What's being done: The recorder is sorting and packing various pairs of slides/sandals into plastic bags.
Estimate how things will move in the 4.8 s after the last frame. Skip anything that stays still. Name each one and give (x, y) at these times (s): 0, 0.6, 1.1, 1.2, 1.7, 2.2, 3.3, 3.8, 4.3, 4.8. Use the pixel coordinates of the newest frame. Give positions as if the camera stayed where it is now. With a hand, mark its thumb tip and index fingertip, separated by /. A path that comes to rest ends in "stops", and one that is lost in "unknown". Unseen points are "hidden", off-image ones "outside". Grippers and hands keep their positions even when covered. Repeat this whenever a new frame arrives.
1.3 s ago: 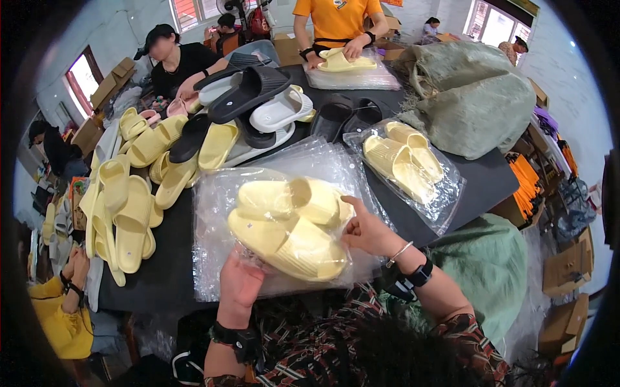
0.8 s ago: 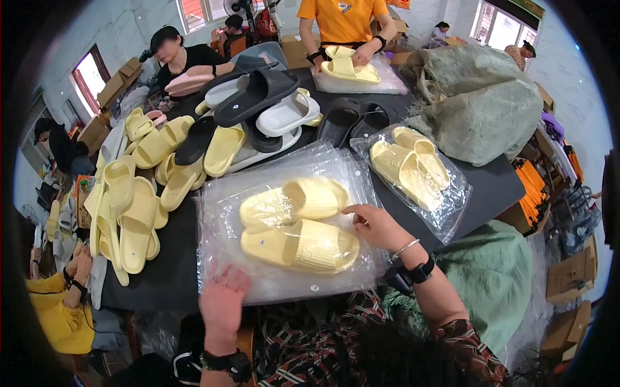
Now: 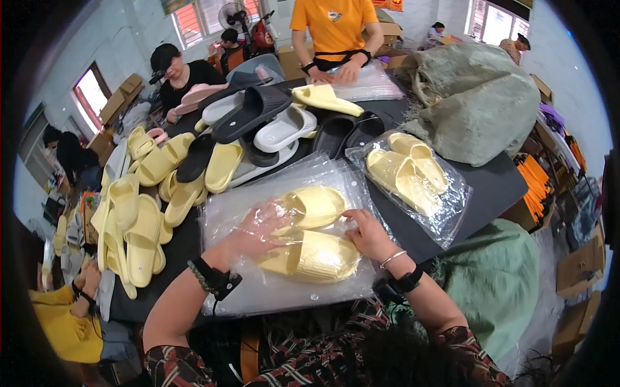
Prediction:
pair of pale yellow slides: (300, 234) (306, 232) (297, 231) (298, 230) (257, 243) (161, 246) (274, 222) (291, 252) (314, 226) (290, 217)
clear plastic bag: (289, 237) (297, 236) (293, 226) (295, 226) (289, 244) (288, 241) (275, 239) stops
left hand: (279, 248)/(294, 224) (243, 267)/(259, 234) (267, 227)/(285, 206) (277, 225)/(293, 205) (248, 244)/(258, 233) (150, 253)/(147, 252) (274, 220)/(265, 222) (290, 252)/(287, 252) (317, 224)/(312, 221) (298, 210)/(290, 209)
right hand: (348, 233)/(345, 215) (354, 234)/(351, 216) (337, 233)/(335, 214) (337, 234)/(335, 215) (347, 231)/(342, 214) (356, 219)/(353, 201) (330, 284)/(344, 244) (339, 267)/(336, 241) (353, 267)/(362, 250) (356, 267)/(353, 250)

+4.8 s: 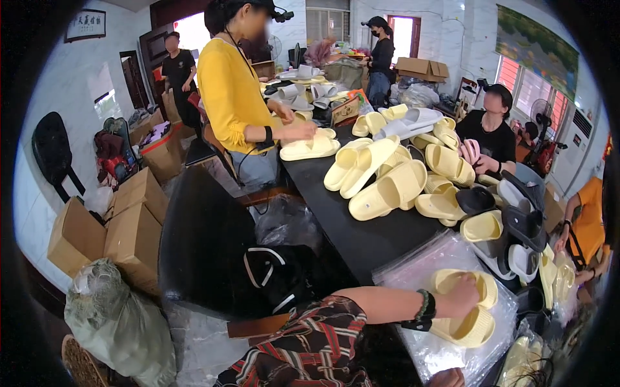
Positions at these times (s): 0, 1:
pair of pale yellow slides: (460, 307) (428, 139)
left hand: (471, 311)/(469, 304) (434, 137)/(425, 128)

